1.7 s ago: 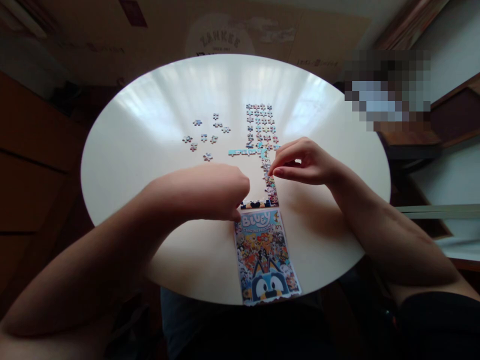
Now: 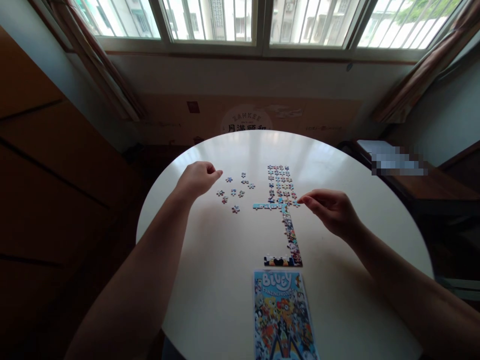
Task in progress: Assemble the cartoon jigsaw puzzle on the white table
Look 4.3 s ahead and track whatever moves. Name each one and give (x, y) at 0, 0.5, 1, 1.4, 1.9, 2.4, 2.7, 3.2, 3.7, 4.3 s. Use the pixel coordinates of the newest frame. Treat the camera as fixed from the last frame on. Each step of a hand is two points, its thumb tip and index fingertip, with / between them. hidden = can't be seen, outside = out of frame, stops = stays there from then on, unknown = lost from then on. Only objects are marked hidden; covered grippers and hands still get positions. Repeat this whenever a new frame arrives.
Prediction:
left hand: (222, 174)/(215, 181) (221, 173)/(219, 179) (217, 171)/(214, 178) (216, 170)/(208, 177) (220, 168)/(209, 177) (215, 152)/(202, 175) (211, 157)/(211, 175) (210, 166)/(210, 174) (211, 170)/(215, 176) (211, 172)/(222, 174)

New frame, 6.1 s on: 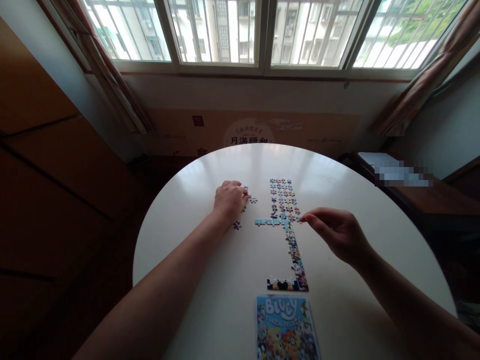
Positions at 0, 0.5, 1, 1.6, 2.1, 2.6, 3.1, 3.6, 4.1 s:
dark jigsaw corner piece: (246, 197) (250, 199) (262, 202) (288, 209) (290, 215) (291, 223) (279, 256) (264, 279) (265, 283)
right hand: (306, 218)/(300, 223) (305, 218)/(300, 222) (305, 221)/(301, 223) (296, 228)/(290, 228) (295, 227)/(292, 221) (295, 228)/(293, 221) (284, 262)/(281, 257) (289, 285)/(284, 293) (287, 287)/(283, 295)

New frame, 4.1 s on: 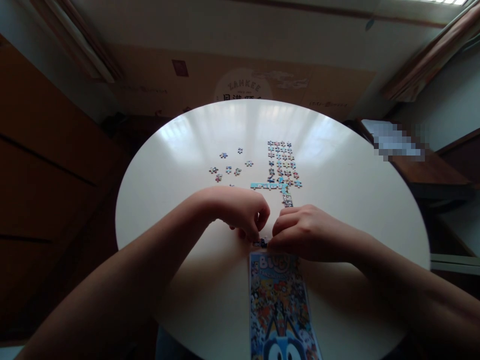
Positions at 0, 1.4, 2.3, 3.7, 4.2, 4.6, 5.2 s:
left hand: (255, 241)/(254, 236) (258, 243)/(244, 243) (262, 238)/(244, 240) (228, 144)/(233, 154) (234, 138)/(233, 148) (233, 138)/(228, 146) (226, 149)/(235, 163)
right hand: (278, 246)/(273, 253) (277, 247)/(269, 251) (298, 221)/(298, 222) (311, 173)/(323, 193) (320, 169)/(332, 191) (322, 166)/(334, 188) (318, 167)/(329, 191)

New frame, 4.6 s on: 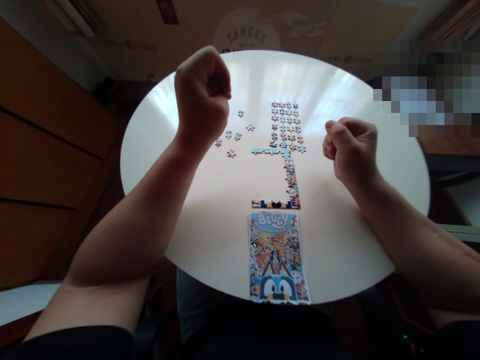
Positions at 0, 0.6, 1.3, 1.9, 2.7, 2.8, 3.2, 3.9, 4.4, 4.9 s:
left hand: (227, 91)/(222, 99) (219, 102)/(229, 117) (191, 101)/(206, 105) (189, 114)/(198, 111) unknown
right hand: (327, 122)/(336, 149) (322, 125)/(331, 152) (310, 137)/(318, 163) (308, 130)/(315, 154) (318, 102)/(323, 114) (318, 100)/(322, 110) (301, 107)/(303, 118) (310, 105)/(312, 114) stops

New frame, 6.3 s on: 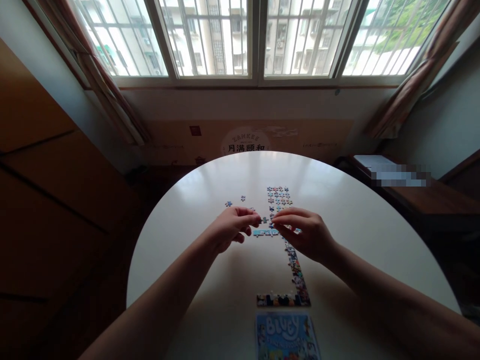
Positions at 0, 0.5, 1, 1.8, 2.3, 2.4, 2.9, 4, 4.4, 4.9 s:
light blue jigsaw piece: (265, 220) (262, 225) (259, 232) (256, 236) stops
left hand: (264, 218)/(258, 221) (263, 223)/(260, 227) (249, 222)/(257, 223) (248, 234)/(260, 235) (254, 235)/(259, 236) (255, 236)/(259, 235) (256, 233)/(258, 233) (254, 218)/(255, 224) (237, 199)/(228, 211) (224, 192)/(215, 206)
right hand: (278, 227)/(272, 226) (271, 231)/(264, 231) (267, 236)/(263, 238) (261, 240)/(257, 244) (262, 240)/(258, 242) (264, 240)/(258, 242) (272, 239)/(260, 240) (297, 213)/(288, 217) (330, 180)/(324, 198) (328, 180)/(323, 202)

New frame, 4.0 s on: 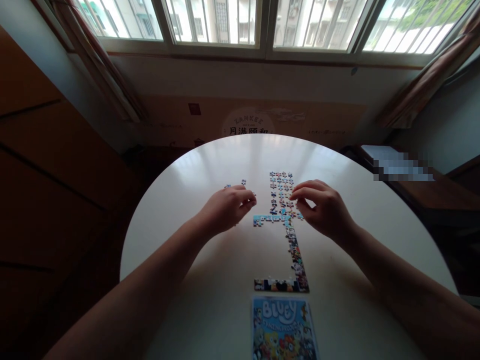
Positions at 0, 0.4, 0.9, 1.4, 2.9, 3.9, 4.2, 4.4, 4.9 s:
left hand: (254, 203)/(254, 209) (236, 182)/(225, 194) (222, 173)/(211, 188) (218, 171)/(209, 186) (213, 170)/(204, 184) (250, 197)/(253, 197) (248, 199)/(252, 196) (250, 201)/(252, 200) (253, 201)/(251, 202)
right hand: (300, 200)/(291, 204) (338, 166)/(330, 186) (336, 166)/(327, 190) (328, 172)/(324, 192) (318, 175)/(316, 197) (313, 176)/(311, 197) (313, 176)/(310, 197) (312, 175)/(309, 197) (310, 178)/(306, 198)

